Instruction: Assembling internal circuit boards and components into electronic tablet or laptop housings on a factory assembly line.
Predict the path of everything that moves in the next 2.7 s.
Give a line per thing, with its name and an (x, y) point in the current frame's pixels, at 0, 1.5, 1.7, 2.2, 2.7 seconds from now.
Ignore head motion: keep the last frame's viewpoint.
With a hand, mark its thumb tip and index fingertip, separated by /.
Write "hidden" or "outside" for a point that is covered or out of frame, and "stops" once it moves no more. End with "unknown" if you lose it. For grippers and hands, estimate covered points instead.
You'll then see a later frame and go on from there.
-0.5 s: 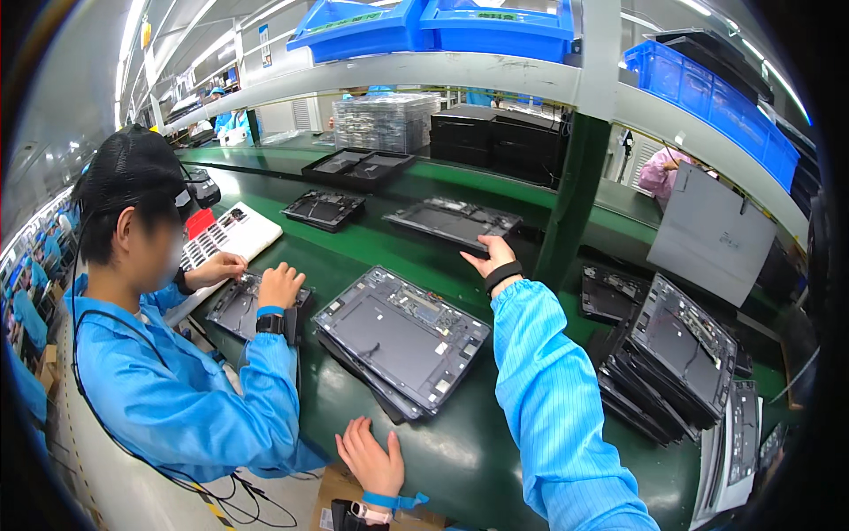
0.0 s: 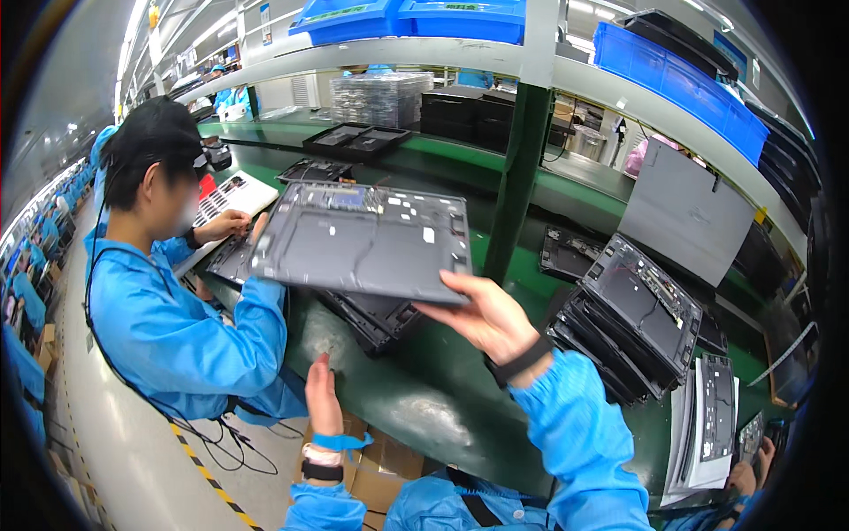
gray tablet housing with circuit board: (365, 242) (486, 398) stops
gray tablet housing with circuit board: (573, 254) (573, 254) (573, 254) (573, 254) (596, 238)
left hand: (322, 366)/(324, 354) (381, 413)/(381, 398) (372, 418)/(369, 402) (352, 428)/(349, 410) (369, 432)/(369, 414)
right hand: (445, 272)/(430, 267) (656, 286)/(655, 283) (618, 270)/(620, 277) (570, 276)/(578, 278) (605, 256)/(600, 258)

